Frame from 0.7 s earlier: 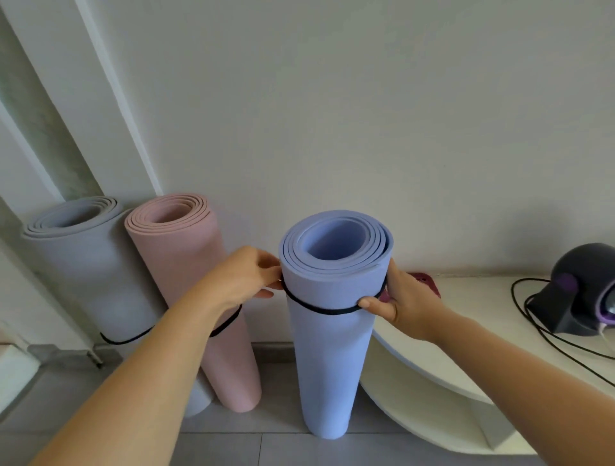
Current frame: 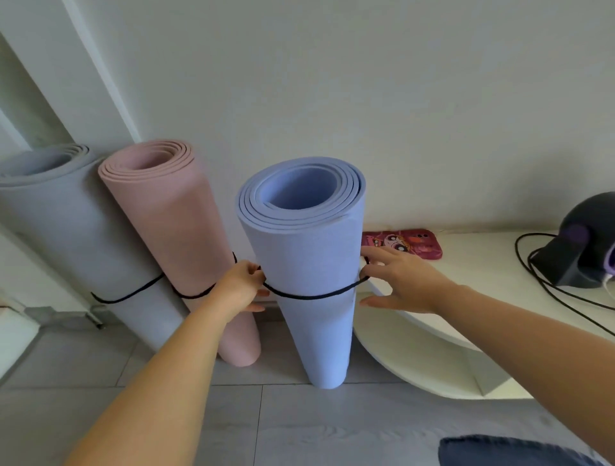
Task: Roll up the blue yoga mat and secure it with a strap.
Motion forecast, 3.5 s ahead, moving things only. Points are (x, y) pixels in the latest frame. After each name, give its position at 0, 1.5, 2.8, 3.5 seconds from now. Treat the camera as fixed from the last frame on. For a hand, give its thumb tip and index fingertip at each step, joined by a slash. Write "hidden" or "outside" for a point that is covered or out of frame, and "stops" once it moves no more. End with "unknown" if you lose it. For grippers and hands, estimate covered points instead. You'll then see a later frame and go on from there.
rolled blue yoga mat: (312, 274) (312, 274) (322, 267) (252, 252)
black elastic strap: (311, 297) (317, 325) (320, 325) (258, 296)
left hand: (271, 271)/(277, 275) (286, 297)/(289, 301) (270, 154)/(313, 167) (195, 159)/(184, 146)
right hand: (362, 302)/(360, 281) (363, 295)/(354, 291) (381, 166)/(329, 180) (255, 163)/(284, 135)

